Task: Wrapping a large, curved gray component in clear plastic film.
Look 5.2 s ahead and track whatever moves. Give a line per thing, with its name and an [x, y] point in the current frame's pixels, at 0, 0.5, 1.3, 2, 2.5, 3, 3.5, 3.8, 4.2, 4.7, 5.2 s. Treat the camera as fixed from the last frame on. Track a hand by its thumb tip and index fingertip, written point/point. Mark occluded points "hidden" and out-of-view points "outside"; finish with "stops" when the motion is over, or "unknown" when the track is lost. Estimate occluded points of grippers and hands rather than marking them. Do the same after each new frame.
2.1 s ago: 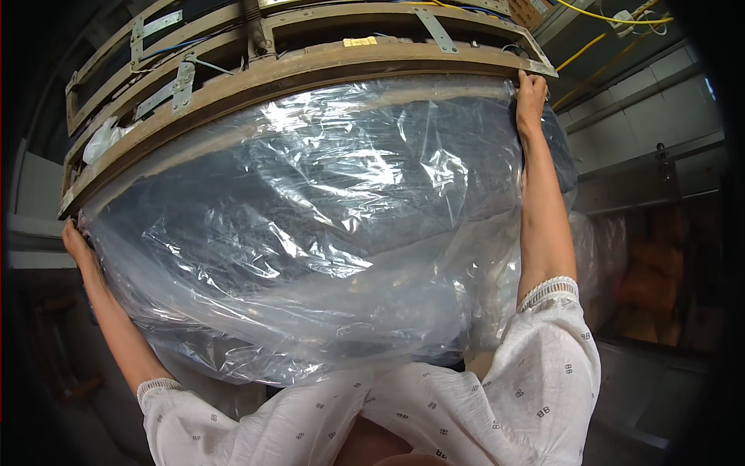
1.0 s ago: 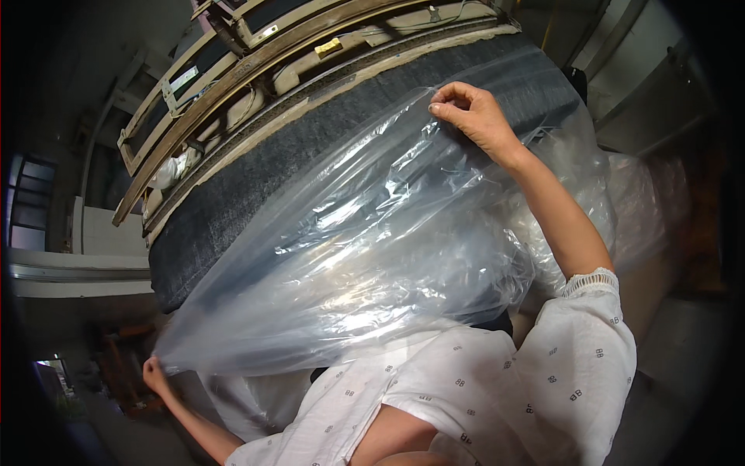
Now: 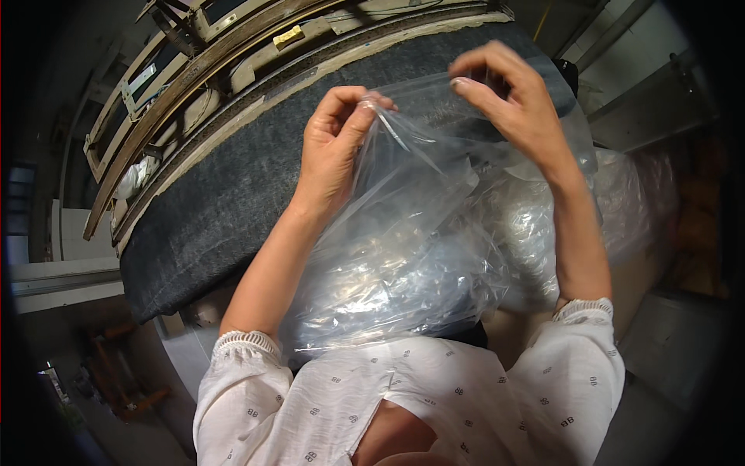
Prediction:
clear plastic film sheet: [390, 239] [362, 266] [385, 220] [281, 256] [239, 290] [287, 298] [354, 222] [343, 219] [331, 238] [343, 256] [296, 238]
left hand: [371, 104]/[374, 99] [143, 224]/[140, 223] [121, 294]/[117, 294] [121, 245]/[122, 244] [120, 242]/[121, 242] [123, 236]/[122, 234] [122, 309]/[119, 308] [121, 299]/[120, 299] [112, 319]/[111, 320] [122, 380]/[121, 375] [110, 267]/[113, 267]
right hand: [457, 90]/[451, 74] [535, 218]/[538, 204] [512, 57]/[519, 46] [306, 47]/[307, 47] [164, 315]/[176, 308] [705, 205]/[703, 186] [538, 103]/[550, 63] [527, 44]/[537, 34] [431, 90]/[417, 62] [410, 66]/[412, 54] outside

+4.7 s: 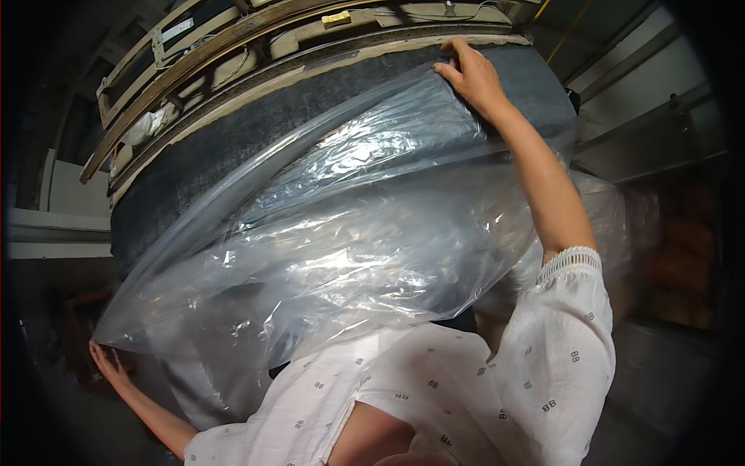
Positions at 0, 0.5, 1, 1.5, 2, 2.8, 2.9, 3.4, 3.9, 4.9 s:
clear plastic film sheet: [349, 233] [309, 206] [305, 192] [312, 190] [318, 179] [389, 182] [390, 183] [347, 225] [350, 227] [308, 186]
left hand: [91, 346]/[90, 341] [97, 221]/[99, 221] [113, 183]/[115, 182] [107, 194]/[107, 198] [103, 200]/[107, 199] [240, 136]/[231, 137] [204, 166]/[198, 169] [128, 277]/[129, 278] [152, 323]/[152, 322] [129, 163]/[129, 164]
right hand: [440, 67]/[443, 57] [520, 25]/[522, 22] [508, 30]/[511, 32] [511, 28]/[525, 34] [526, 24]/[529, 34] [521, 70]/[534, 59] [502, 82]/[514, 63] [446, 120]/[458, 85] [448, 66]/[447, 57] [453, 26]/[464, 27]

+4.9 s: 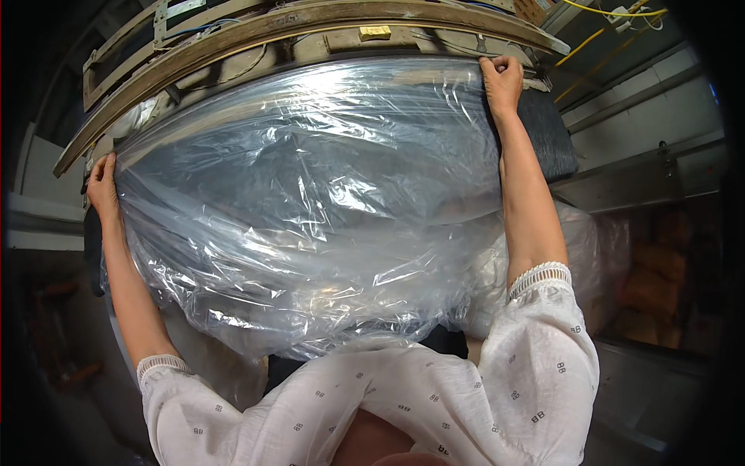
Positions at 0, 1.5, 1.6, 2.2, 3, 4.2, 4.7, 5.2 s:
clear plastic film sheet: [314, 210] [350, 243] [349, 243] [327, 309] [414, 355] [351, 224] [399, 222] [321, 192]
clear plastic film sheet: [489, 274] [489, 274] [489, 274] [489, 274] [489, 274] [489, 274] [489, 274] [515, 257]
left hand: [109, 156]/[108, 156] [424, 269]/[440, 249] [430, 268]/[445, 248] [117, 305]/[118, 291] [188, 360]/[208, 250] [73, 243]/[70, 244] [143, 182]/[129, 171] [124, 176]/[113, 170]
right hand: [482, 60]/[491, 62] [526, 153]/[535, 152] [529, 159]/[538, 158] [507, 264]/[508, 249] [464, 285]/[459, 277] [539, 109]/[555, 103] [574, 160]/[571, 159] [500, 258]/[504, 262]

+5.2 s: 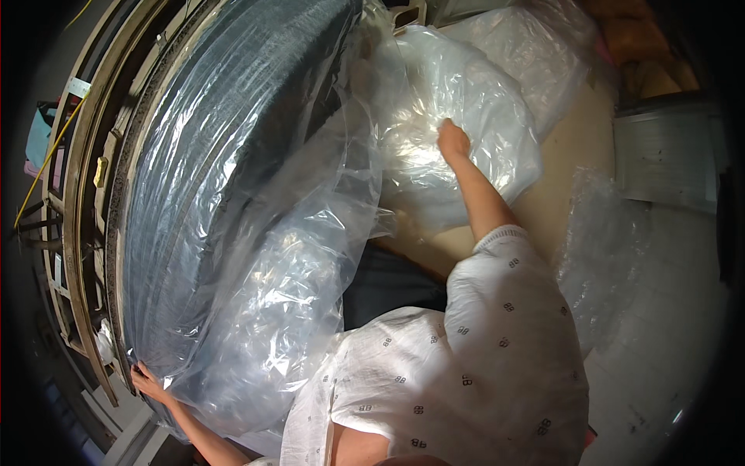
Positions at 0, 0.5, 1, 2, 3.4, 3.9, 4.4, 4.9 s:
clear plastic film sheet: [250, 227] [245, 228] [198, 180] stops
clear plastic film sheet: [442, 122] [450, 144] [446, 155] [410, 223] [270, 336] [277, 318] [246, 348] [237, 350]
left hand: [139, 364]/[133, 366] [117, 334]/[103, 327] [403, 250]/[390, 255] [367, 280]/[350, 225] [213, 443]/[220, 438] [175, 412]/[174, 413] [152, 398]/[153, 397] [150, 389]/[150, 387]
right hand: [438, 131]/[448, 129] [474, 147]/[466, 145] [475, 249]/[485, 248] [450, 157]/[449, 135] [171, 390]/[162, 386] unknown

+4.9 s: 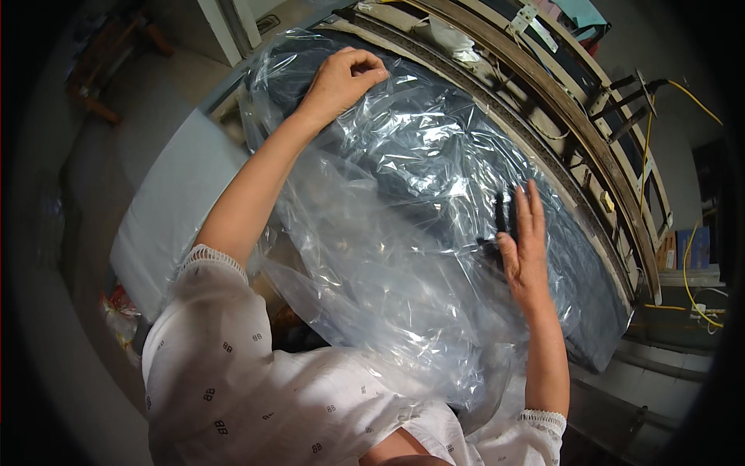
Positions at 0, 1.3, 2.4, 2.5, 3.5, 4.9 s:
clear plastic film sheet: [390, 239] [387, 225] [489, 326] [498, 323] [459, 308] [468, 284]
left hand: [383, 76]/[378, 73] [267, 21]/[270, 22] [273, 18]/[267, 17] [277, 18]/[271, 16] [211, 33]/[217, 36] [142, 81]/[146, 76]
right hand: [500, 232]/[522, 189] [543, 254]/[550, 258] [592, 400]/[595, 390] [602, 397]/[603, 389] [602, 351]/[594, 346] [631, 268]/[630, 263]

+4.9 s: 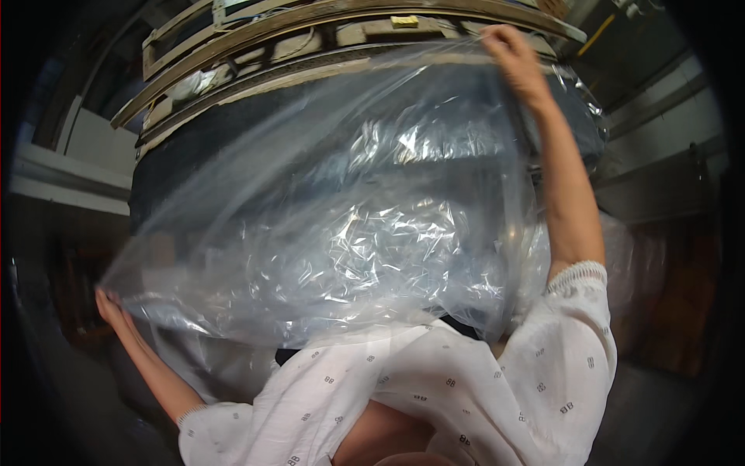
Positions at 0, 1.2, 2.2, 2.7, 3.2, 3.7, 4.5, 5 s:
clear plastic film sheet: [349, 216] [323, 185] [374, 208] [413, 203] [446, 192] [414, 199] [381, 199] [350, 182]
left hand: [94, 298]/[94, 294] [148, 135]/[144, 143] [101, 207]/[96, 209] [265, 119]/[259, 121] [263, 135]/[258, 133] [191, 177]/[187, 178] [135, 226]/[139, 219] [170, 123]/[171, 120]
right hand: [483, 36]/[481, 34] [554, 58]/[565, 66] [552, 191]/[559, 182] [511, 206]/[506, 204] [597, 168]/[597, 137] [540, 126]/[551, 110] [551, 58]/[548, 56] [527, 56]/[528, 57]

